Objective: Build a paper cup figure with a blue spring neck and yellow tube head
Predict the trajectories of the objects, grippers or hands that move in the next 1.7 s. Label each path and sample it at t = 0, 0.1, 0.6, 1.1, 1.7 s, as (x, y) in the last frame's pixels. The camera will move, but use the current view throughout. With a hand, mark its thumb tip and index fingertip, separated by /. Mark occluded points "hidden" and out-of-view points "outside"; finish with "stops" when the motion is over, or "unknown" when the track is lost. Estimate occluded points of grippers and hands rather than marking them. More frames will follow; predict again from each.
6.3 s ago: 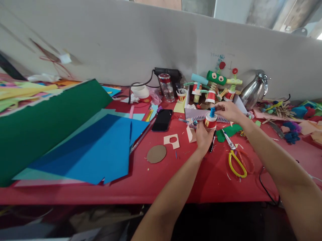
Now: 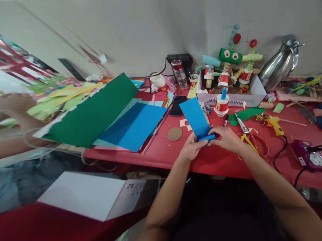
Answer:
left hand: (208, 139)/(207, 127) (209, 140)/(207, 127) (206, 134)/(204, 129) (205, 132)/(205, 128) (204, 129)/(204, 129)
right hand: (206, 143)/(207, 138) (206, 141)/(207, 137) (204, 139)/(209, 132) (207, 135)/(205, 132) (213, 133)/(206, 135)

